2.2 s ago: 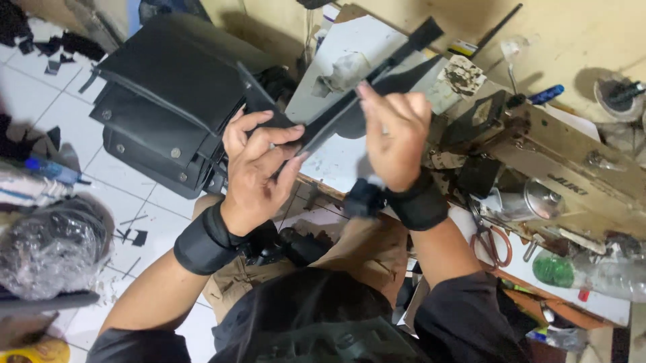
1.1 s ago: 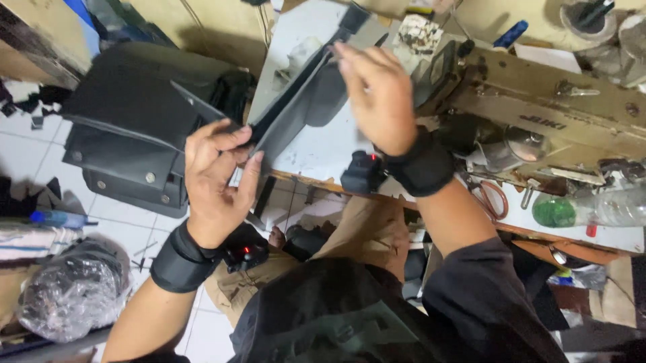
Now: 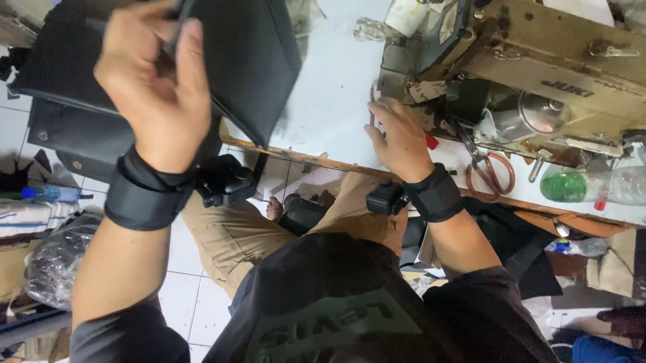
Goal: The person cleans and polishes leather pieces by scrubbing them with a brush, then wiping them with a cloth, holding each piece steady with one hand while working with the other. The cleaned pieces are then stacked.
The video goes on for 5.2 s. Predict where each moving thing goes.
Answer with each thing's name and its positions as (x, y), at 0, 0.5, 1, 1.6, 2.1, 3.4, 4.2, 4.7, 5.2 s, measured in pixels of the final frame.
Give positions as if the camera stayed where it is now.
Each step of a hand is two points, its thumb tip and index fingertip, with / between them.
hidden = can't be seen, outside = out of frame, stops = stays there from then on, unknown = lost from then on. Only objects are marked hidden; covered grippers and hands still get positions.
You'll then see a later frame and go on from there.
black leather wallet piece: (242, 66) (257, 52) (269, 37) (245, 31) (267, 75) (282, 92) (293, 75) (290, 89) (299, 50)
white wiping cloth: (306, 15) (306, 15) outside outside hidden hidden hidden hidden hidden
small dark scrubbing brush: (373, 106) (354, 102) stops
left hand: (191, 28)/(185, 39) (207, 76)/(198, 87) (250, 136)/(239, 107) (250, 121)/(248, 107) (276, 73)/outside (281, 43)/outside (291, 46)/(283, 23) (291, 49)/(283, 23) (294, 52)/(287, 26)
right hand: (369, 129)/(372, 105) (350, 53)/(350, 21) outside outside (283, 3)/outside (294, 45)/(297, 49) (316, 166)/(294, 157) (302, 48)/(303, 39) (285, 172)/(285, 158)

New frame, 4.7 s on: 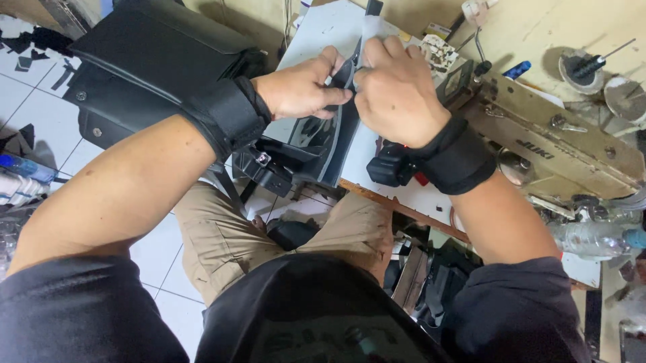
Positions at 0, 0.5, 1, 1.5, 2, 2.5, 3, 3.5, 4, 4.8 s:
black leather wallet piece: (338, 126) (352, 98) (335, 128) (335, 130) (341, 117) (333, 125) (339, 114) (320, 88) (305, 96) (309, 91)
white wiping cloth: (371, 32) (343, 121) (367, 76) (353, 80) (357, 207) (351, 70) (335, 185) (337, 149) (340, 137) (360, 81)
left hand: (350, 95)/(345, 75) (349, 98)/(346, 78) (350, 96)/(345, 75) (351, 89)/(342, 70) (350, 86)/(344, 66) (351, 82)/(342, 66) (352, 80)/(341, 57) (302, 143)/(292, 121) (297, 140)/(299, 127) (306, 121)/(309, 108)
right hand: (364, 96)/(367, 89) (338, 191)/(341, 178) (366, 74)/(372, 71) (360, 101)/(364, 95) (364, 203)/(350, 197) (356, 85)/(359, 78) (337, 225)/(332, 212) (347, 154)/(344, 143) (338, 144)/(327, 127) (363, 99)/(354, 65)

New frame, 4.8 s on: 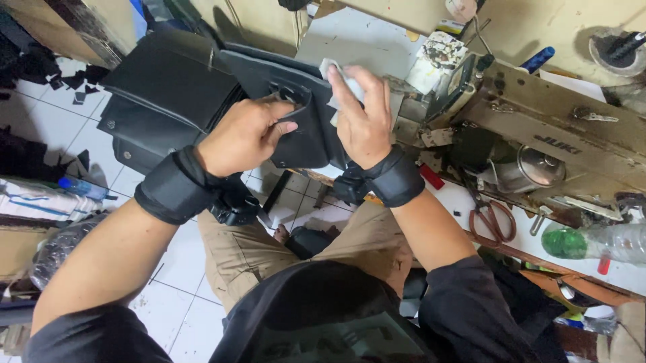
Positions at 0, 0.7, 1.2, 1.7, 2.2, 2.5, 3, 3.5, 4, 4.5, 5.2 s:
black leather wallet piece: (293, 101) (275, 74) (297, 101) (312, 119) (323, 90) (321, 93) (331, 111) (329, 124) (315, 120) (297, 109) (295, 100)
white wiping cloth: (341, 83) (370, 129) (356, 130) (345, 130) (338, 90) (326, 70) (350, 49) (350, 59) (365, 61) (365, 84) (333, 78)
left hand: (294, 130)/(296, 117) (201, 60)/(204, 53) (251, 82)/(228, 55) (299, 82)/(280, 35) (312, 100)/(313, 64) (318, 94)/(303, 92) (329, 94)/(316, 105) (322, 70)/(317, 3) (296, 62)/(293, 32) (268, 90)/(267, 27) (283, 99)/(265, 77)
right hand: (348, 100)/(331, 69) (374, 123)/(368, 110) (356, 103)/(354, 96) (340, 109)/(338, 97) (353, 111)/(339, 96) (353, 88)/(333, 75) (357, 51)/(361, 30) (348, 64)/(351, 36) (367, 56)/(362, 41) (379, 82)/(360, 39) (348, 88)/(342, 71)

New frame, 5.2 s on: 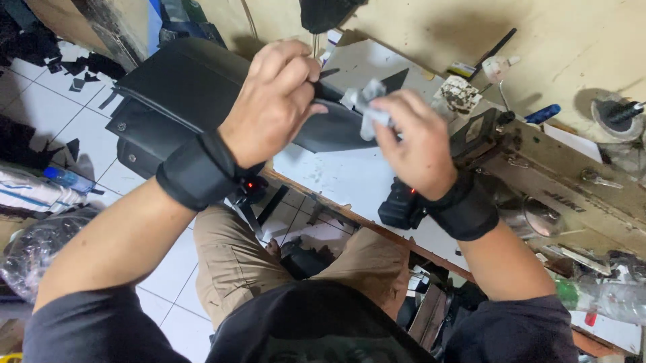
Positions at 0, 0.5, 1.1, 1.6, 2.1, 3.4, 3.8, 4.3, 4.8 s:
black leather wallet piece: (328, 121) (305, 129) (314, 130) (317, 128) (335, 145) (297, 134) (305, 147) (307, 151) (295, 156)
white wiping cloth: (367, 106) (342, 121) (335, 116) (349, 124) (392, 158) (324, 134) (339, 141) (346, 146) (315, 147)
left hand: (316, 118)/(304, 96) (273, 125)/(278, 109) (290, 120)/(294, 116) (279, 136)/(291, 123) (277, 151)/(289, 138) (275, 138)/(277, 124) (266, 166)/(279, 150) (257, 179)/(277, 165) (267, 184)/(272, 175)
right hand: (379, 117)/(377, 101) (353, 148)/(349, 125) (346, 138)/(343, 119) (355, 145)/(357, 134) (395, 173)/(409, 174) (329, 161)/(321, 135) (351, 169)/(337, 148) (352, 161)/(350, 146) (325, 166)/(319, 154)

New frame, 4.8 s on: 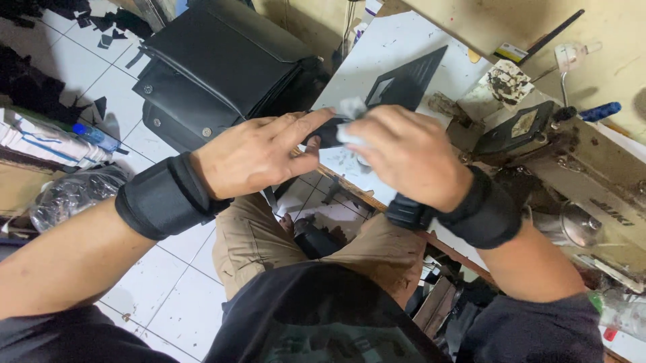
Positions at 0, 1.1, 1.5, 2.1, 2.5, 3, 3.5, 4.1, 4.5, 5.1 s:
black leather wallet piece: (329, 131) (313, 124) (309, 122) (323, 121) (332, 122) (348, 120) (340, 125) (342, 130) (328, 127) (331, 131)
white wiping cloth: (351, 123) (328, 111) (327, 120) (352, 112) (357, 111) (396, 108) (375, 115) (385, 120) (342, 118) (347, 126)
left hand: (297, 159)/(303, 149) (292, 162)/(311, 142) (289, 161)/(313, 137) (289, 160)/(303, 145) (292, 164)/(289, 151) (290, 164)/(296, 153) (294, 170)/(302, 155) (298, 172)/(304, 158) (299, 177)/(310, 161) (298, 179)/(308, 162)
right hand: (360, 145)/(355, 131) (339, 129)/(329, 123) (346, 125)/(332, 123) (376, 120)/(355, 116) (380, 123)/(357, 117) (403, 115)/(396, 107) (384, 127)/(382, 120) (392, 126)/(399, 123) (359, 160)/(342, 133) (374, 140)/(354, 122)

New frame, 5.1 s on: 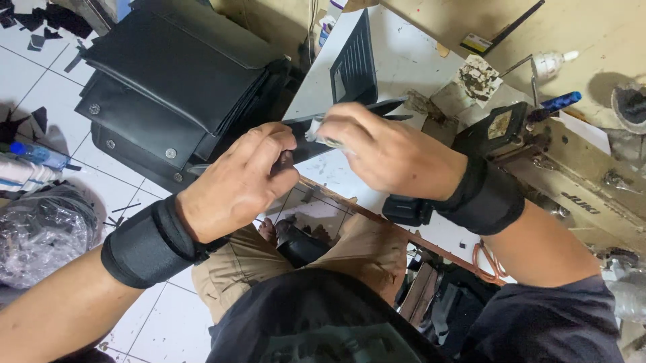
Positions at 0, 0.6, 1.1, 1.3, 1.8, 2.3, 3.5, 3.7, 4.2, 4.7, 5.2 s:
black leather wallet piece: (305, 136) (310, 133) (323, 123) (314, 130) (278, 140) (302, 115) (311, 107) (313, 106) (310, 102) (313, 109) (310, 119)
white wiping cloth: (320, 132) (328, 128) (413, 95) (377, 103) (312, 124) (416, 104) (388, 129) (401, 142) (396, 156) (405, 171) (418, 184)
left hand: (276, 189)/(285, 171) (278, 190)/(286, 174) (282, 171)/(282, 157) (282, 156)/(278, 143) (276, 147)/(252, 128) (263, 120)/(254, 98) (264, 116)/(260, 91) (263, 117)/(260, 91) (260, 115)/(256, 92) (266, 119)/(259, 95) (266, 119)/(257, 97)
right hand: (349, 143)/(327, 127) (346, 149)/(333, 130) (444, 106)/(427, 94) (410, 116)/(381, 95) (324, 132)/(319, 127) (428, 117)/(430, 106) (399, 153)/(410, 124) (394, 153)/(397, 142) (407, 154)/(413, 144) (417, 161)/(422, 152) (417, 175)/(427, 182)

